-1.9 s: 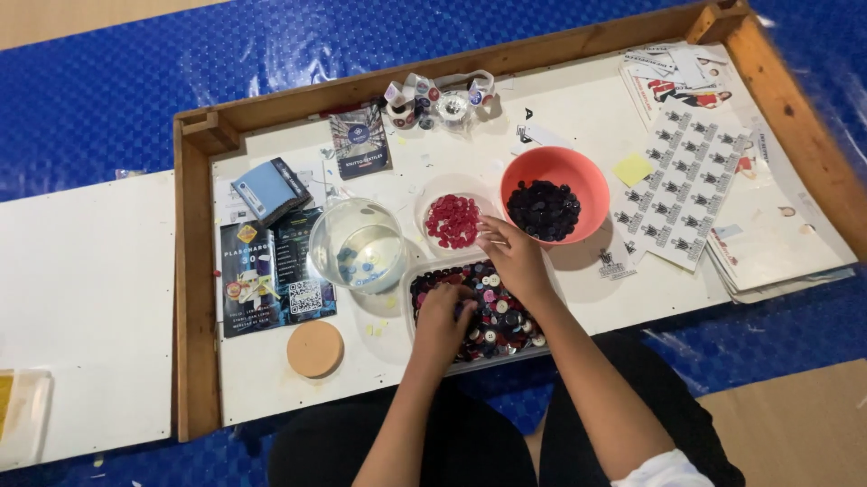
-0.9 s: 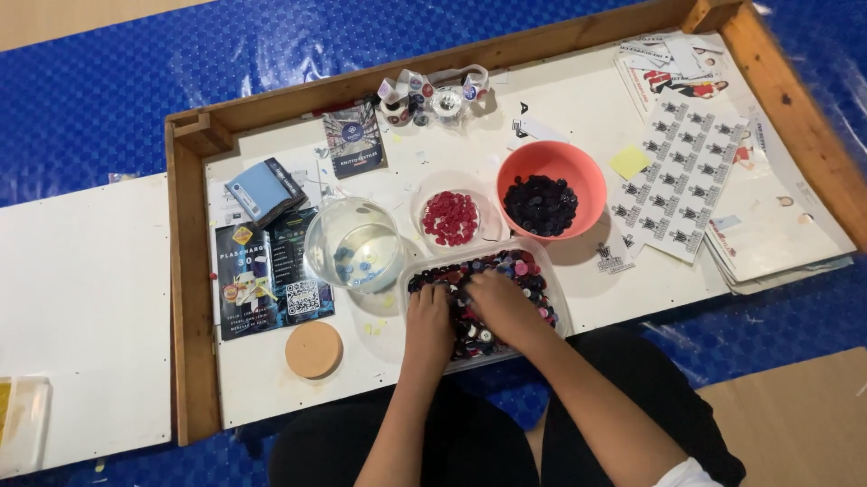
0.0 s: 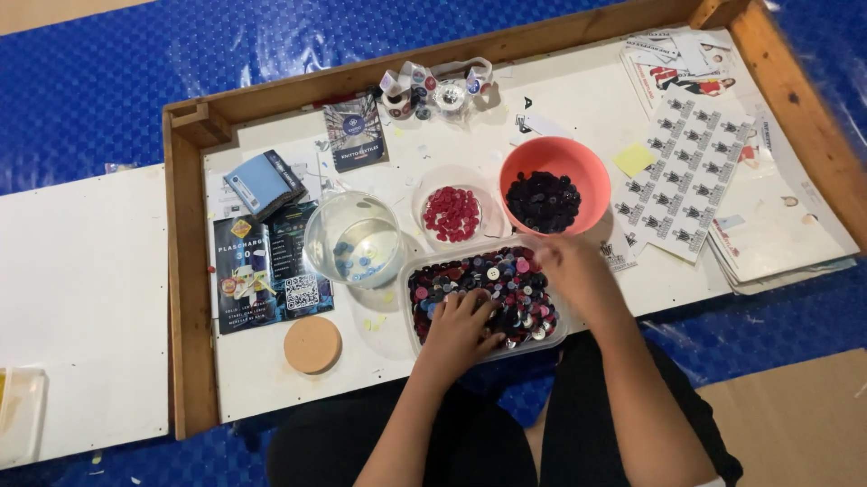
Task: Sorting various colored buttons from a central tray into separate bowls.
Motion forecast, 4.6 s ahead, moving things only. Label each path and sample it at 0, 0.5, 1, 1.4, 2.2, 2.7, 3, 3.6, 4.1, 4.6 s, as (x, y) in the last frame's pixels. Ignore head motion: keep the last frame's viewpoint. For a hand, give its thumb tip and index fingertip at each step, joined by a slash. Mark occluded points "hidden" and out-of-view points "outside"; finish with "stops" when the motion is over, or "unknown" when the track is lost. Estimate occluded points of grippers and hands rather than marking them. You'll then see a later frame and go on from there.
left hand: (500, 339)/(496, 308) (452, 308)/(451, 297) (448, 311)/(450, 300) (487, 321)/(483, 298) (479, 317)/(473, 310) (477, 321)/(474, 304) (467, 313)/(461, 302) (479, 315)/(474, 307) (479, 314)/(474, 306) (482, 316)/(478, 296)
right hand: (535, 258)/(534, 250) (520, 303)/(515, 279) (492, 311)/(489, 297) (503, 289)/(498, 285) (504, 285)/(498, 283) (498, 287)/(495, 286) (500, 297)/(496, 288) (492, 303)/(491, 301) (502, 291)/(500, 281) (495, 291)/(488, 284)

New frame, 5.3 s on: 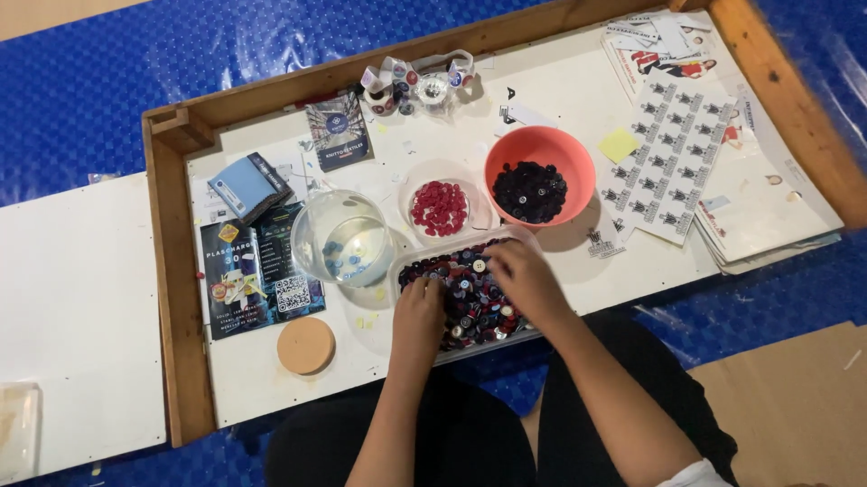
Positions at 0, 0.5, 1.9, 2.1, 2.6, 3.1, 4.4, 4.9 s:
right hand: (488, 263)/(485, 254) (480, 297)/(479, 289) (469, 307)/(461, 280) (491, 278)/(485, 272) (462, 294)/(464, 288) (520, 231)/(513, 229) (470, 294)/(467, 276) (484, 286)/(477, 278)

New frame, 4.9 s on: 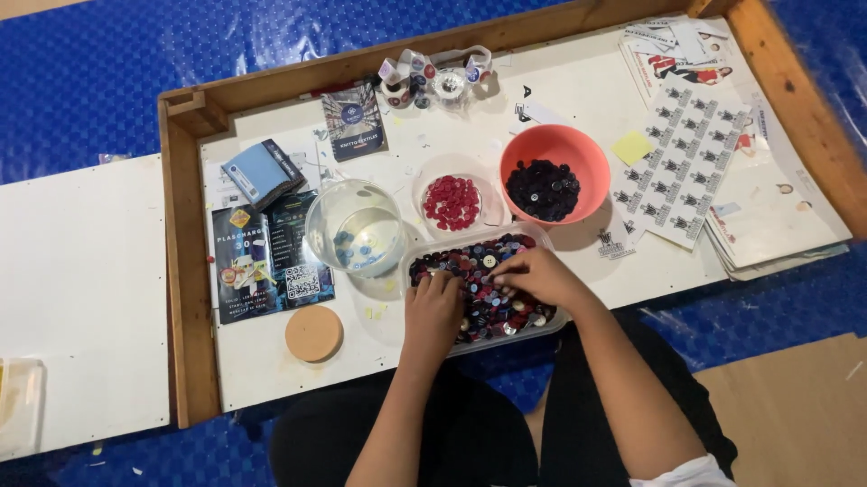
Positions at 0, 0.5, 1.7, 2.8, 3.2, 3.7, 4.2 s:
left hand: (456, 294)/(460, 285) (460, 293)/(462, 286) (457, 298)/(458, 286) (480, 295)/(478, 291) (472, 290)/(473, 288) (413, 264)/(415, 261) (407, 262)/(408, 253)
right hand: (498, 282)/(491, 274) (495, 273)/(492, 268) (488, 288)/(480, 272) (488, 289)/(480, 288) (480, 296)/(475, 290) stops

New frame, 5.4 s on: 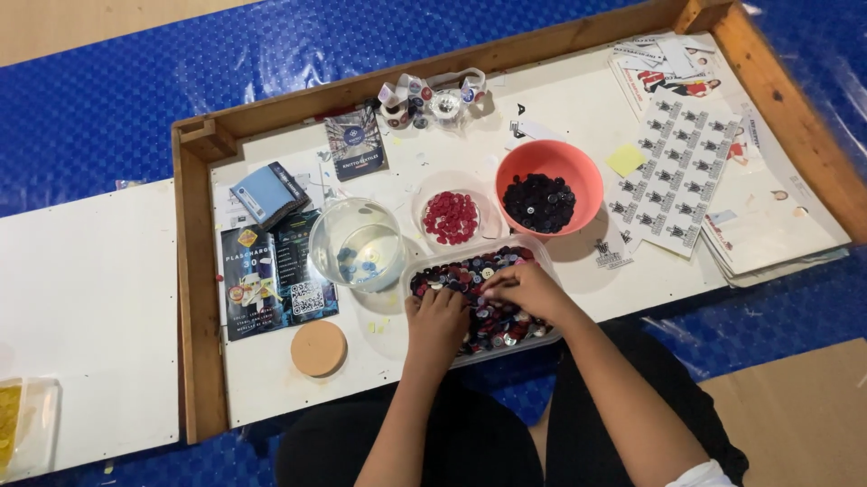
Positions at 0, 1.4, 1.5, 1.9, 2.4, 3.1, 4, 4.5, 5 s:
left hand: (463, 310)/(458, 307) (443, 313)/(444, 302) (445, 312)/(445, 301) (451, 315)/(452, 299) (476, 309)/(469, 297) (480, 295)/(484, 291) (457, 237)/(461, 233) (499, 309)/(502, 301) (492, 309)/(493, 301)
right hand: (487, 296)/(482, 288) (482, 315)/(480, 306) (491, 310)/(490, 301) (478, 289)/(479, 288) (492, 299)/(486, 290) (514, 298)/(510, 294) (514, 282)/(510, 277) (523, 277)/(517, 276) (518, 298)/(513, 288)

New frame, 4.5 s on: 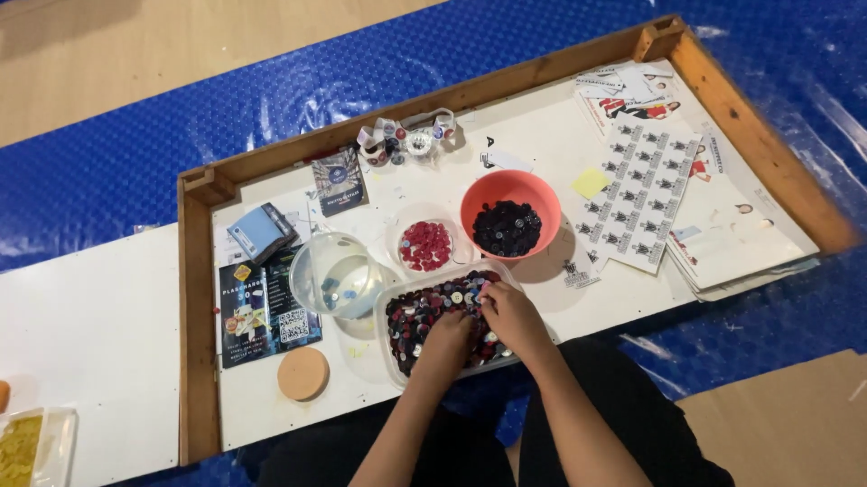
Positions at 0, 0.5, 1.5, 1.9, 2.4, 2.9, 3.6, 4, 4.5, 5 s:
left hand: (470, 331)/(473, 324) (463, 331)/(464, 324) (331, 286)/(330, 282) (417, 320)/(419, 297) (416, 331)/(418, 313) (462, 318)/(461, 294) (444, 310)/(446, 307) (424, 312)/(428, 300) (442, 318)/(437, 309) (414, 307)/(412, 306)
right hand: (483, 300)/(479, 299) (481, 320)/(477, 311) (476, 303)/(466, 298) (478, 305)/(474, 287) (460, 346)/(446, 327) (494, 302)/(479, 283) (483, 305)/(471, 289) (481, 307)/(471, 291) (479, 308)/(469, 292) (470, 314)/(467, 293)

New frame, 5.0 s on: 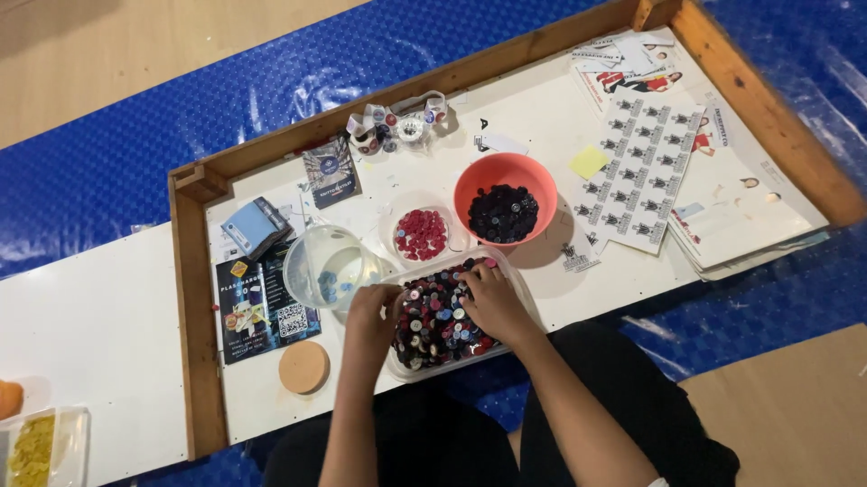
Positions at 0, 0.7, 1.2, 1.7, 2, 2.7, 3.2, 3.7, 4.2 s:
left hand: (405, 297)/(403, 296) (391, 302)/(396, 301) (426, 318)/(421, 304) (434, 303)/(435, 293) (428, 308)/(426, 297) (411, 302)/(399, 307) (341, 285)/(335, 280) (430, 317)/(428, 306) (407, 306)/(411, 300)
right hand: (464, 301)/(460, 280) (448, 324)/(444, 302) (475, 303)/(475, 310) (473, 295)/(473, 303) (480, 290)/(474, 288) (445, 325)/(446, 298) (478, 313)/(475, 322) (480, 320)/(475, 312) (469, 316)/(466, 297)

